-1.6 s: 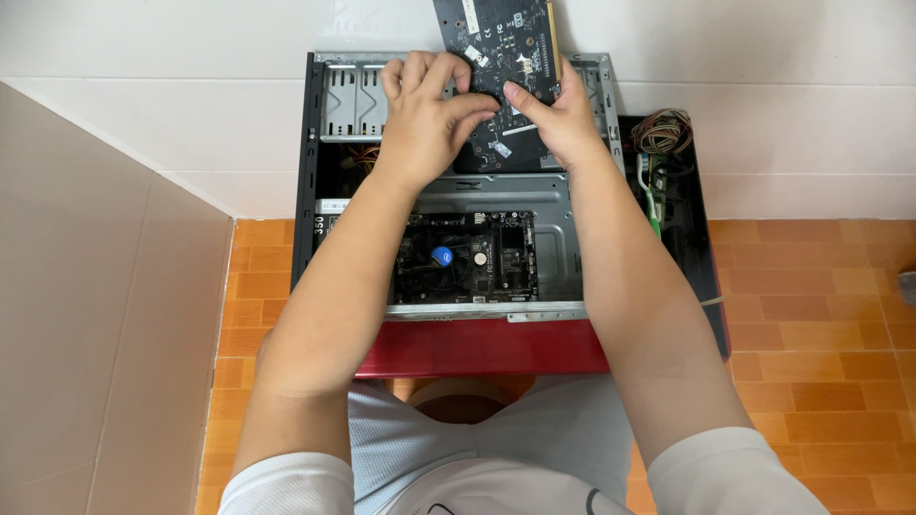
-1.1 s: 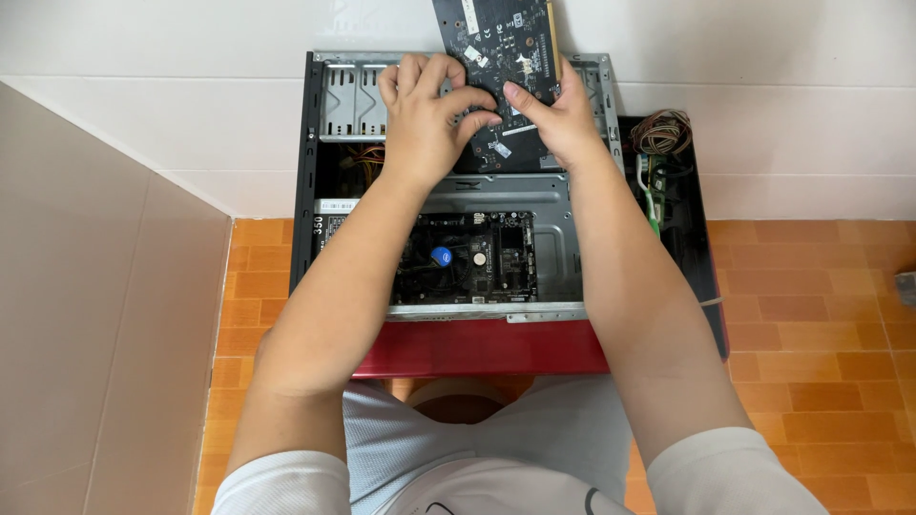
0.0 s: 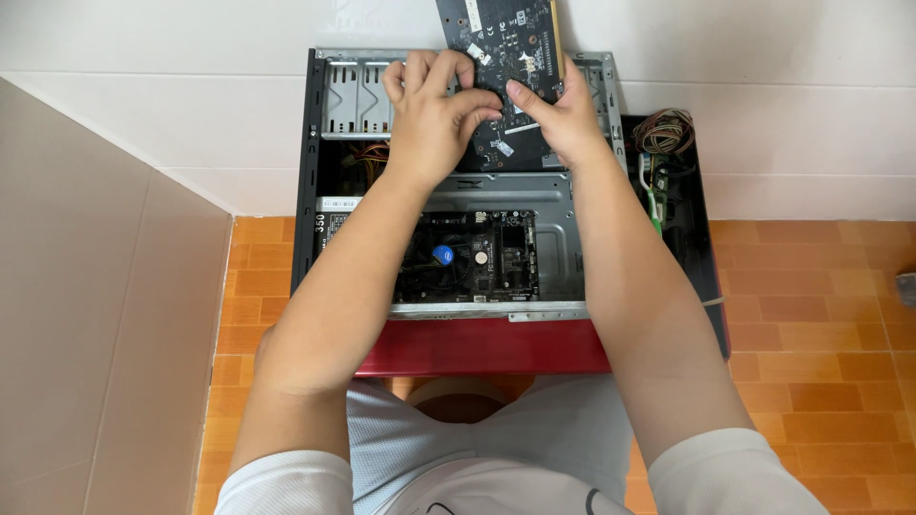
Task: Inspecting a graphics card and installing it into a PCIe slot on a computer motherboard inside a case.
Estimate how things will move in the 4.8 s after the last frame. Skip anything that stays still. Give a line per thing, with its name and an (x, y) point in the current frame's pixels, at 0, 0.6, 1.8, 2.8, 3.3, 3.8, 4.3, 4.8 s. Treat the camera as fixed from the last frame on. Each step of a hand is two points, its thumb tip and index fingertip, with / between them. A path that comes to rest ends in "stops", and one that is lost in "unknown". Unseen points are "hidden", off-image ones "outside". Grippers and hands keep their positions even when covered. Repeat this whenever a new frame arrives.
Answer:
black graphics card: (505, 74) (504, 73) (503, 72) (502, 73) (535, 39) (521, 39) (505, 44) (506, 43)
left hand: (499, 111)/(492, 107) (504, 123)/(493, 93) (502, 120)/(490, 103) (492, 113)/(489, 110) (479, 77)/(468, 89) (493, 89)/(488, 88) (486, 86)/(488, 97) (481, 88)/(474, 87)
right hand: (512, 90)/(524, 57) (513, 89)/(523, 57) (513, 88)/(524, 53) (511, 91)/(522, 54) (531, 61)/(574, 17) (510, 71)/(572, 13) (498, 77)/(551, 24) (497, 77)/(547, 23)

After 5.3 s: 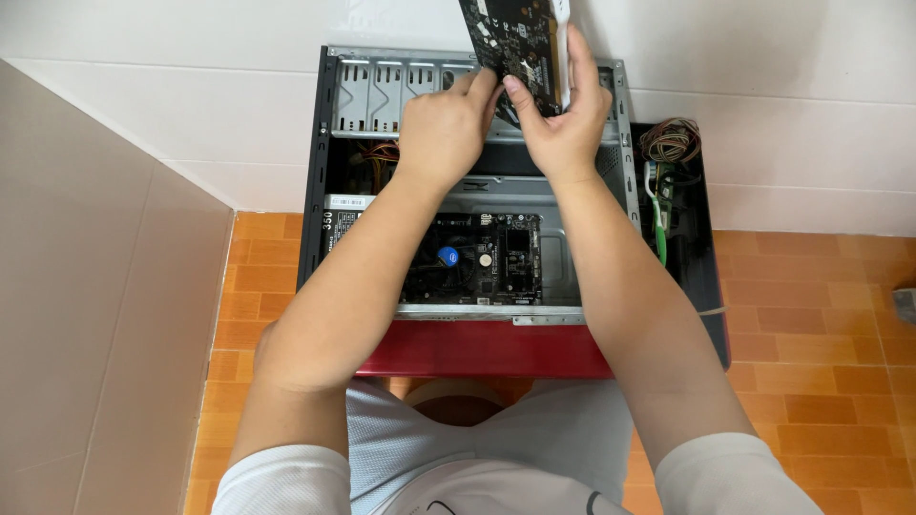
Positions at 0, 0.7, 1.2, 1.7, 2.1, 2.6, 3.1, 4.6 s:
left hand: (493, 89)/(480, 79) (491, 82)/(509, 104) (495, 86)/(502, 107) (488, 93)/(481, 99) (494, 89)/(489, 112) (490, 85)/(507, 102) (495, 90)/(489, 112) (494, 94)/(493, 116)

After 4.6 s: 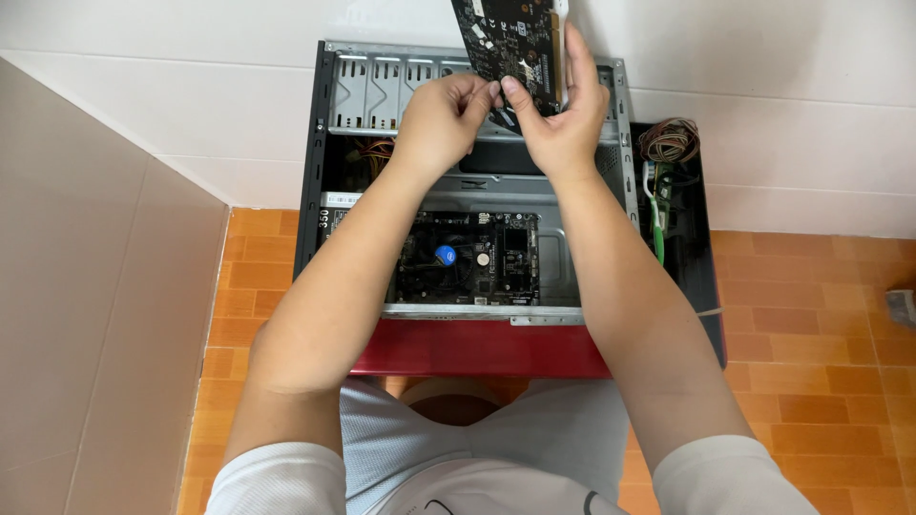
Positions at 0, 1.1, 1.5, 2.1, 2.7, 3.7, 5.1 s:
black graphics card: (517, 43) (507, 50) (505, 50) (504, 51) (502, 49) (501, 40) (501, 60)
left hand: (493, 91)/(492, 113) (470, 54)/(473, 68) (470, 55)/(476, 66) (470, 55)/(479, 66) (472, 56)/(470, 72) (500, 84)/(502, 93) (457, 53)/outside
right hand: (510, 79)/(564, 20) (504, 88)/(553, 34) (502, 88)/(549, 35) (500, 87)/(545, 32) (499, 87)/(547, 32) (508, 92)/(539, 31) (503, 92)/(530, 53)

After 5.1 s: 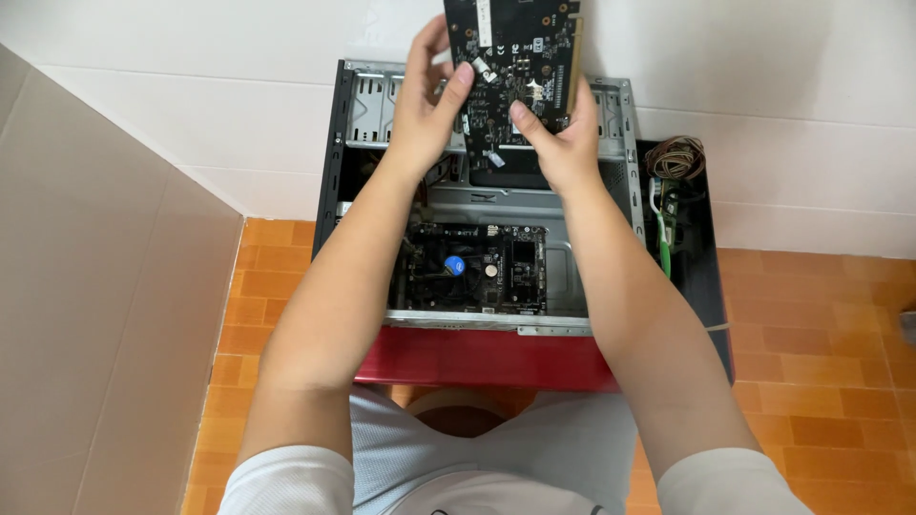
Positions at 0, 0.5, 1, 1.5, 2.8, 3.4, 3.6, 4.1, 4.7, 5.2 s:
black graphics card: (514, 77) (496, 82) (479, 73) stops
left hand: (471, 70)/(447, 17) (473, 72)/(470, 49) (462, 63)/(435, 36) (465, 65)/(438, 36) (458, 67)/(434, 41) stops
right hand: (515, 108)/(542, 71) (506, 116)/(546, 58) (530, 97)/(536, 101) (520, 104)/(530, 92) (521, 90)/(526, 88) (526, 97)/(532, 95) (526, 99)/(529, 96) (526, 92)/(527, 97) stops

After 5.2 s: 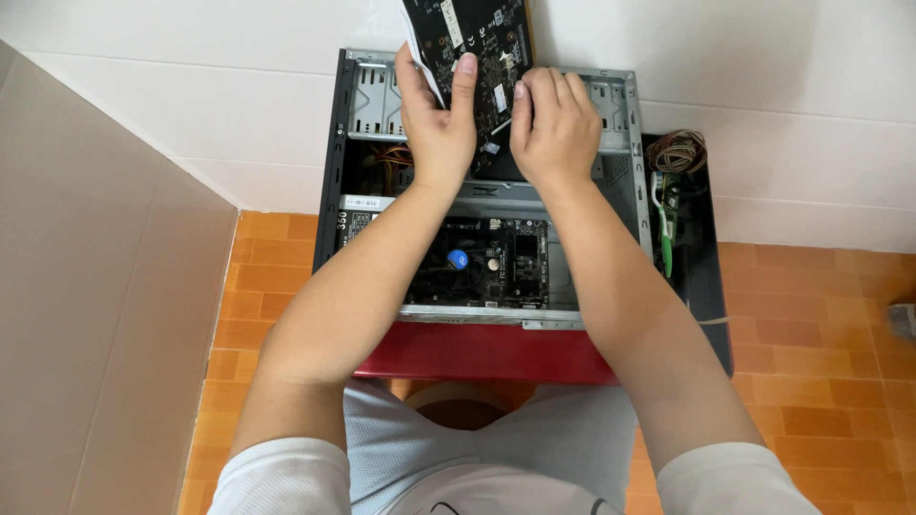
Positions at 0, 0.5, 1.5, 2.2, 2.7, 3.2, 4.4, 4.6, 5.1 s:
black graphics card: (477, 64) (476, 68) (520, 68) (535, 68) (543, 106) (515, 201) (518, 231) (518, 226) (528, 222)
left hand: (468, 65)/(427, 34) (467, 64)/(433, 34) (516, 93)/(480, 46) (525, 99)/(489, 43) (518, 113)/(516, 64) (519, 197)/(536, 173) (483, 239)/(499, 197) (472, 227)/(489, 196) (481, 218)/(508, 185)
right hand: (526, 86)/(525, 85) (529, 84)/(530, 83) (555, 77)/(555, 80) (578, 81)/(566, 99) (677, 61)/(635, 65) (644, 64)/(609, 75) (542, 242)/(516, 198) (544, 238)/(522, 200) (545, 238)/(536, 201)

